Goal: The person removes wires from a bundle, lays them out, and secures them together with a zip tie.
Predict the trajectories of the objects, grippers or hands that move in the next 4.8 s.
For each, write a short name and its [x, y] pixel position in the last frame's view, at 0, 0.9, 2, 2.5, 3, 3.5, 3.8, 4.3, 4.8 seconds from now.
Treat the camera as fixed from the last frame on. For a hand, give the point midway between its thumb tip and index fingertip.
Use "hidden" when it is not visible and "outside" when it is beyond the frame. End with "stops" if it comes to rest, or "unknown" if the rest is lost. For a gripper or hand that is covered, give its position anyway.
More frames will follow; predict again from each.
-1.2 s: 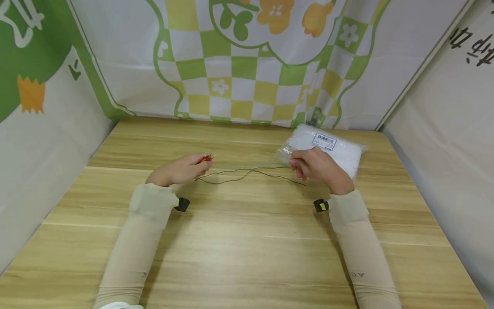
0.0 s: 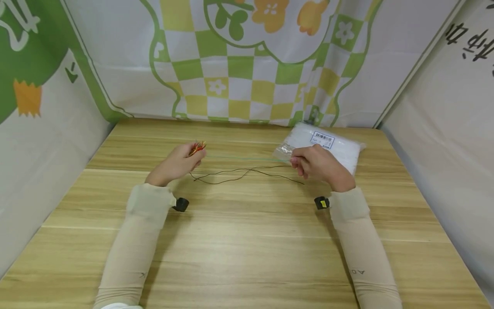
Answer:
bundle of colored wires: [197, 149] [200, 153] [204, 160] [204, 160] [194, 162] [191, 166] [188, 169] [185, 166] [189, 163]
green wire: [247, 160] [249, 159] [251, 164] [252, 162] [251, 162] [248, 168] [247, 170] stops
left hand: [198, 156] [204, 153] [202, 168] [204, 166] [197, 163] [188, 175] [185, 177] [185, 176] [193, 167]
right hand: [286, 162] [286, 163] [288, 164] [289, 163] [295, 164] [292, 168] [287, 171] stops

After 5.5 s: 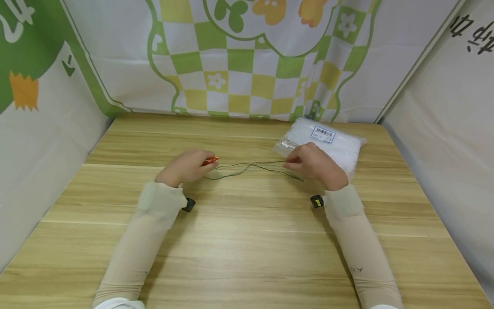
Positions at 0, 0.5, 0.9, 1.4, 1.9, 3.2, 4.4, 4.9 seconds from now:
bundle of colored wires: [209, 160] [223, 165] [232, 172] [240, 178] [237, 173] [228, 163] stops
orange wire: hidden hidden hidden [248, 178] [250, 174] [252, 164] [255, 160] [252, 164]
left hand: [209, 167] [220, 172] [230, 177] [236, 182] [233, 179] [224, 171] [223, 171] [223, 167]
right hand: [276, 166] [263, 170] [252, 174] [244, 178] [251, 174] [262, 169] [273, 161] [267, 165]

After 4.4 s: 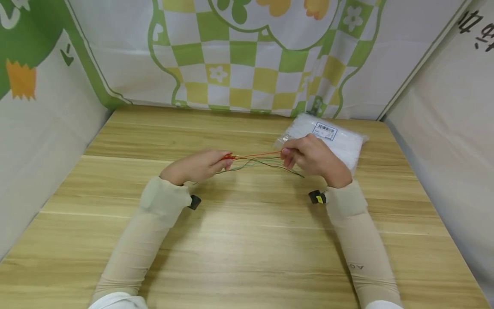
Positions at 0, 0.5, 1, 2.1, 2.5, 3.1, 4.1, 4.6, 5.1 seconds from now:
bundle of colored wires: [228, 157] [229, 155] [226, 153] [223, 145] [223, 144] [220, 153] [215, 156] hidden hidden
left hand: [223, 165] [223, 162] [223, 162] [222, 151] [223, 149] [217, 159] [211, 162] [206, 161] [205, 161]
right hand: [274, 156] [268, 160] [277, 154] [274, 159] [279, 157] [290, 153] [296, 152] stops

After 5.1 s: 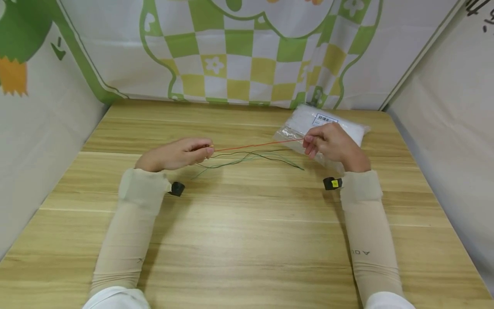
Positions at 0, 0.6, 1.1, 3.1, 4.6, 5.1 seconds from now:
bundle of colored wires: hidden [182, 137] [197, 142] [176, 140] [189, 146] [211, 152]
orange wire: [257, 145] [256, 146] [264, 135] [251, 144] [246, 153] [246, 153]
left hand: [203, 155] [181, 146] [203, 148] [181, 147] [191, 153] [207, 156]
right hand: [298, 143] [311, 141] [307, 133] [307, 136] [281, 152] [267, 156]

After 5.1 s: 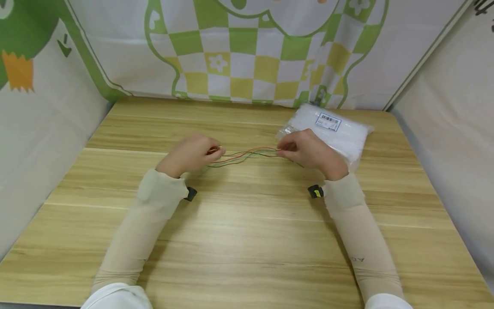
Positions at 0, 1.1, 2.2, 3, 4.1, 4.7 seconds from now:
bundle of colored wires: [214, 150] [240, 168] hidden [220, 156] hidden hidden
yellow wire: hidden hidden [252, 159] [255, 148] [254, 137] [260, 136]
left hand: [210, 154] [234, 172] [232, 168] [218, 160] [214, 141] [191, 148]
right hand: [270, 155] [242, 168] [253, 157] [275, 144] [288, 138] [314, 135]

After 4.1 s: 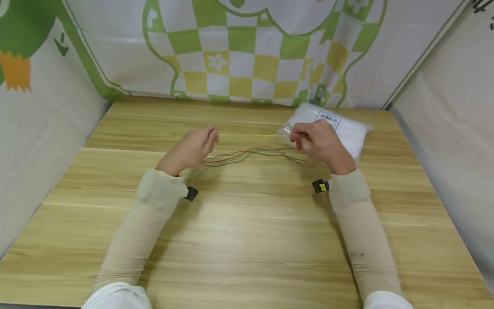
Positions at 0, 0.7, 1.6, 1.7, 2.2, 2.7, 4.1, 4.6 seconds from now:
bundle of colored wires: hidden hidden [221, 154] [224, 157] hidden hidden [197, 149] [199, 149]
yellow wire: [253, 136] [259, 135] [267, 139] [267, 135] [261, 139] [256, 143] [247, 149] [248, 150]
left hand: [213, 140] [190, 147] [226, 161] [227, 164] [212, 156] [206, 155] stops
right hand: [287, 137] [313, 134] [300, 128] [300, 128] [302, 132] [298, 139] [279, 153] [282, 153]

